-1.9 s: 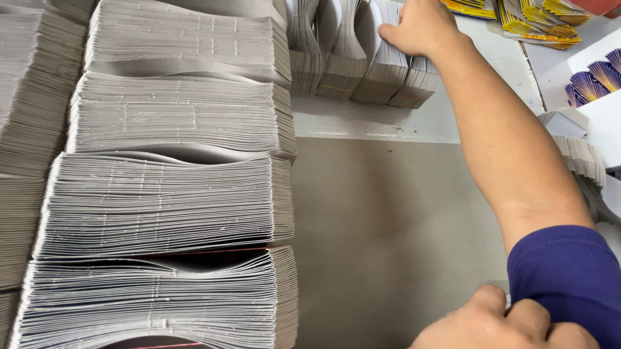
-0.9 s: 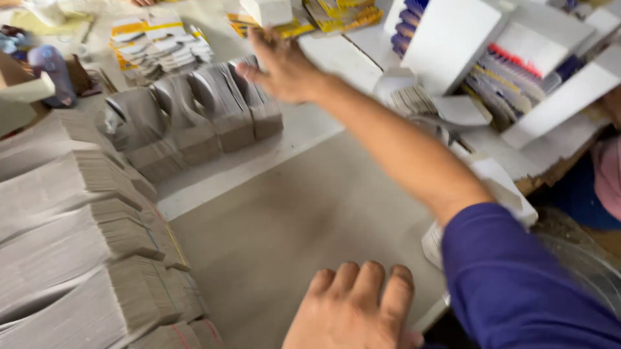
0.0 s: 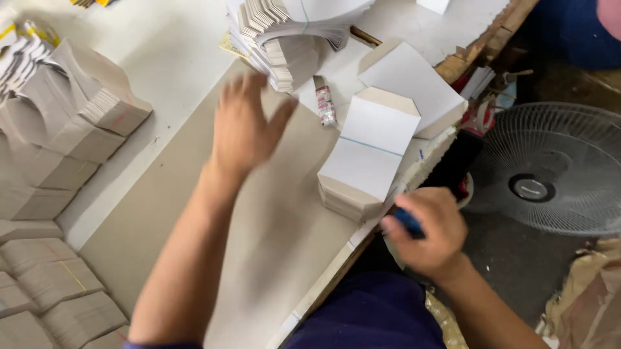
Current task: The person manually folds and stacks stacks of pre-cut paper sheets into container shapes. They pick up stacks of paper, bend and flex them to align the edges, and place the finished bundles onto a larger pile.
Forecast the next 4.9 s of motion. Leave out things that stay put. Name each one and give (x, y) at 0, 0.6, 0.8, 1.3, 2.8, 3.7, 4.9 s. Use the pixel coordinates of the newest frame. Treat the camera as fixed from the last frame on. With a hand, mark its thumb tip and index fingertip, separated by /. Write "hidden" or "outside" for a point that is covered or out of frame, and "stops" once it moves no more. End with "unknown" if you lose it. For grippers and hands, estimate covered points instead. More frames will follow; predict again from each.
stack of white pre-cut paper sheets: (301, 19) outside (276, 20) (199, 238) (197, 314) (201, 306) (193, 260)
green rubber band: (305, 12) (262, 131) (250, 167) (220, 250) (250, 115) stops
left hand: (294, 103)/(266, 76) outside (260, 22)/(247, 22) (209, 271)/(182, 243) (215, 345)/(178, 302) (468, 305)/(469, 311) (114, 318)/(176, 284)
right hand: (384, 215)/(400, 196) (382, 222)/(412, 188) (370, 166)/(376, 154) (230, 250)/(228, 242) (226, 325)/(195, 279) (221, 291)/(206, 281) (216, 296)/(198, 304)

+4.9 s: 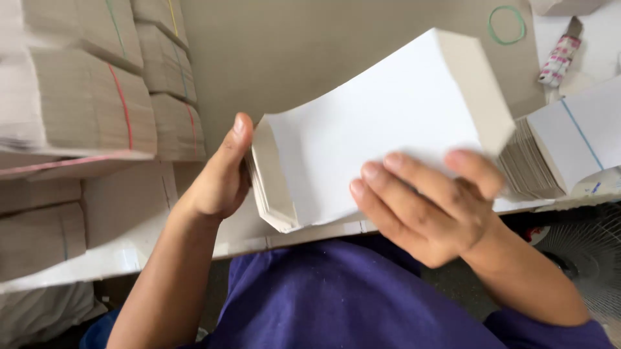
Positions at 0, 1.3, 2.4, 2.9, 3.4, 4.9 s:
stack of white pre-cut paper sheets: (378, 131) (335, 208) (333, 193) (328, 196) (317, 191) (426, 4)
left hand: (244, 113)/(296, 128) (281, 241)/(284, 215) (300, 233)/(260, 149) (272, 223)/(239, 151) (248, 165)/(258, 128) (410, 67)/(391, 78)
right hand: (371, 185)/(355, 179) (384, 83)/(367, 73) (450, 252)/(406, 135) (384, 214)/(408, 131) (379, 220)/(377, 183) (421, 122)/(410, 59)

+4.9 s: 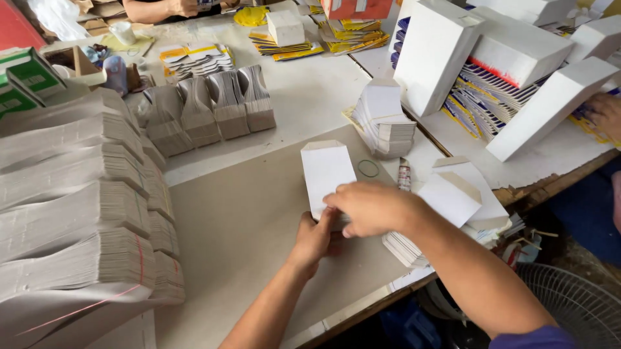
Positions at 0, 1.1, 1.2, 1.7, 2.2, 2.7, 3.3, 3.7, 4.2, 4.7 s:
bunch of folded white paper sheets: hidden (351, 154) (353, 154) (276, 242) (298, 256) (306, 258) (302, 244) (295, 232) (303, 235) (297, 224)
left hand: (333, 209)/(330, 219) (583, 185)/(462, 106) (433, 180)/(378, 130) (253, 229)/(288, 212) (282, 246)/(325, 241) (300, 234)/(332, 246) (304, 235)/(325, 233) (288, 220)/(315, 214) (287, 228)/(329, 224) (274, 215)/(315, 202)
right hand: (348, 235)/(329, 205) (357, 214)/(361, 199) (359, 216)/(359, 202) (300, 249)/(290, 232) (304, 212)/(294, 202) (313, 207)/(308, 203) (336, 215)/(319, 190) (359, 236)/(352, 226) (318, 191)/(298, 172) (369, 227)/(360, 213)

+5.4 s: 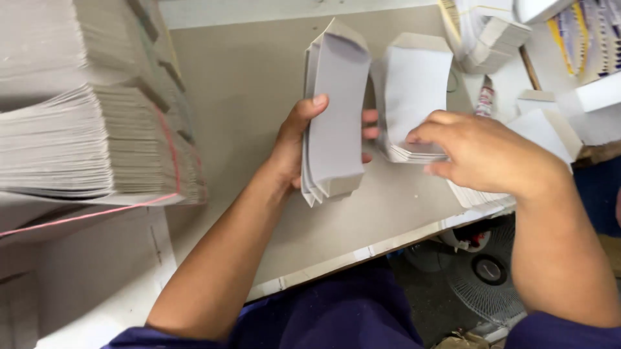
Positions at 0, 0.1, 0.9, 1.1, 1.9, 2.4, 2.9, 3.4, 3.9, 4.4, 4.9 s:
bunch of folded white paper sheets: (335, 114) (332, 121) (348, 123) (346, 128) (372, 170) (361, 165) (351, 128) (343, 120) (352, 141) (313, 107) (315, 114)
left hand: (322, 105)/(360, 102) (315, 96)/(355, 95) (351, 128)/(375, 119) (344, 122)/(379, 125) (378, 175)/(401, 153) (373, 169)/(391, 161) (358, 119)/(368, 108) (348, 113)/(363, 105) (358, 141)/(378, 127) (310, 93)/(321, 87) (316, 98)/(327, 90)
right hand: (423, 160)/(417, 132) (425, 167)/(422, 150) (425, 165)/(420, 136) (427, 170)/(430, 152) (415, 127)/(397, 82) (411, 99)/(415, 80) (423, 174)/(416, 153) (424, 176)/(433, 164) (430, 97)/(440, 85) (384, 152)/(381, 143) (430, 153)/(434, 146)

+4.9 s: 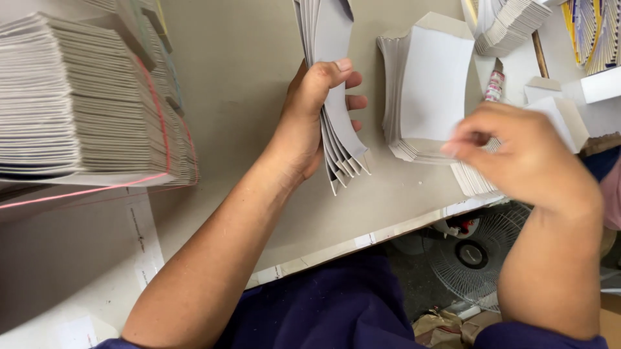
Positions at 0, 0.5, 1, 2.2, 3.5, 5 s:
bunch of folded white paper sheets: (332, 87) (339, 90) (353, 99) (366, 100) (362, 108) (372, 118)
left hand: (341, 69)/(345, 60) (351, 76)/(350, 65) (367, 86)/(363, 73) (361, 78)/(394, 92) (365, 84)/(394, 101) (375, 109)/(393, 110)
right hand: (452, 145)/(456, 138) (404, 140)/(402, 133) (434, 165)/(431, 136) (429, 165)/(432, 138) (409, 185)/(424, 175) (431, 199)/(431, 185)

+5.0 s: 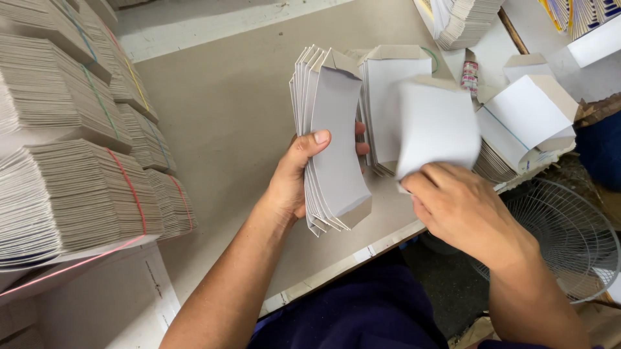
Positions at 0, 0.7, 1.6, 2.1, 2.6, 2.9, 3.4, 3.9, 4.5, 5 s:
bunch of folded white paper sheets: (332, 141) (352, 162) (331, 142) (335, 140) (345, 151) (347, 151) (337, 153) (344, 165) (327, 134) (330, 139)
left hand: (324, 136)/(356, 125) (351, 174)/(383, 147) (332, 140)/(349, 123) (329, 138)/(358, 126) (342, 163)/(364, 125) (353, 170)/(365, 125) (343, 159)/(359, 134) (354, 170)/(369, 158) (334, 136)/(337, 113) (326, 132)/(352, 123)
right hand: (416, 199)/(411, 186) (402, 102)/(424, 83) (427, 137)/(434, 120) (443, 154)/(443, 142) (391, 247)/(397, 242) (379, 240)/(379, 231) (366, 170)/(374, 157) (392, 99)/(381, 88) (410, 180)/(399, 163) (388, 215)/(389, 206)

